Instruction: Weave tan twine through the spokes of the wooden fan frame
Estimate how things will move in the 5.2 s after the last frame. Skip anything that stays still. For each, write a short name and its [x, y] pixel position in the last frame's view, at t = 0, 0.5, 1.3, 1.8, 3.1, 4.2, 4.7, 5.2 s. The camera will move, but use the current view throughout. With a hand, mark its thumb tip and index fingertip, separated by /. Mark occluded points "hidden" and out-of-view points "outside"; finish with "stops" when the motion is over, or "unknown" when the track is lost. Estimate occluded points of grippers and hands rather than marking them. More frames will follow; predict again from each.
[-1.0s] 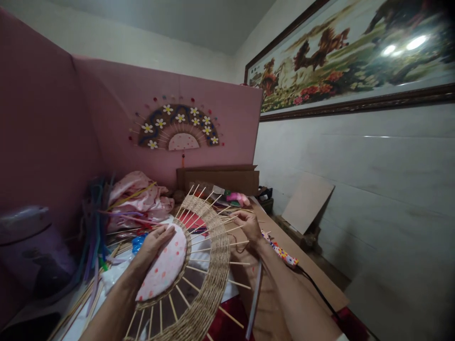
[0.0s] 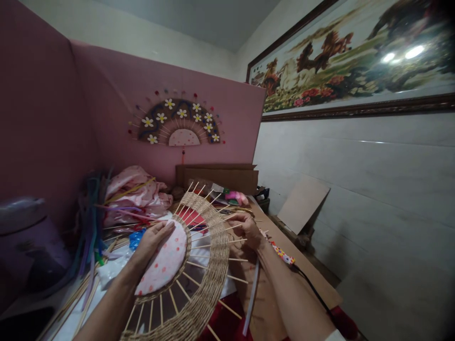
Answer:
woven wooden fan frame: [191, 266] [190, 266] [190, 267] [187, 264] [183, 260] [181, 260] stops
left hand: [176, 226]/[173, 229] [177, 225]/[175, 229] [176, 226]/[176, 228] [174, 225]/[172, 228] [168, 222]/[169, 224] [166, 223]/[166, 220] [165, 222]/[166, 220] unknown

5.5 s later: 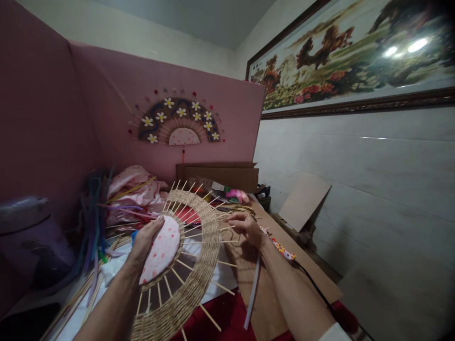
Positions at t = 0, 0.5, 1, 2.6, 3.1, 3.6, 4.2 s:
woven wooden fan frame: [181, 255] [181, 254] [181, 252] [180, 250] [179, 250] [178, 248] [176, 246]
tan twine strand: [225, 225] [226, 221] [223, 221] [221, 227] [219, 225] stops
left hand: [165, 220]/[166, 219] [165, 219]/[164, 220] [163, 217]/[162, 221] [159, 218]/[160, 219] [157, 220]/[158, 221] [153, 220]/[152, 221] [152, 218]/[150, 221]
right hand: [229, 223]/[226, 221] [231, 220]/[228, 221] [229, 221]/[227, 222] [224, 229]/[218, 226] [223, 230]/[215, 225] [222, 231]/[215, 227] [226, 230]/[219, 225]

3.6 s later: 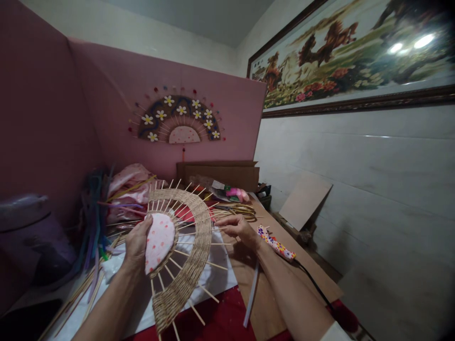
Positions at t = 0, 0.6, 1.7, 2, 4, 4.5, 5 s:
woven wooden fan frame: [178, 246] [176, 244] [176, 243] [176, 243] [186, 243] [190, 240] [191, 238]
tan twine strand: [217, 224] [216, 222] [214, 230] [214, 230] [222, 230] [225, 233] [226, 233]
left hand: [153, 218]/[152, 219] [152, 216]/[150, 219] [150, 219]/[148, 222] [150, 219]/[149, 223] [167, 223]/[173, 219] [175, 227]/[180, 223] [177, 224]/[185, 222]
right hand: [222, 230]/[215, 225] [226, 229]/[218, 223] [218, 235]/[213, 231] [218, 235]/[212, 231] [215, 238]/[210, 237] [213, 241]/[212, 243] [213, 243]/[209, 242]

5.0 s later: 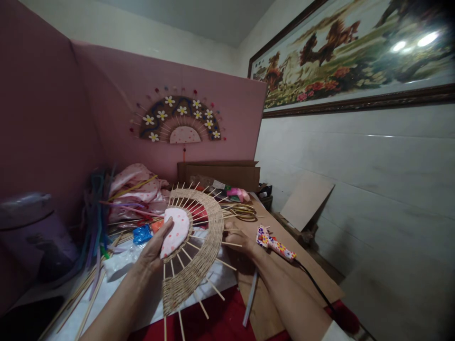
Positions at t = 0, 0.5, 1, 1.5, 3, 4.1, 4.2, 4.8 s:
woven wooden fan frame: [191, 237] [193, 232] [189, 229] [186, 227] stops
tan twine strand: [226, 232] [227, 233] [223, 231] hidden [217, 227] stops
left hand: [177, 223]/[185, 222] [181, 227]/[186, 224] [177, 224]/[181, 222] [176, 223]/[179, 221] [172, 222]/[177, 219] stops

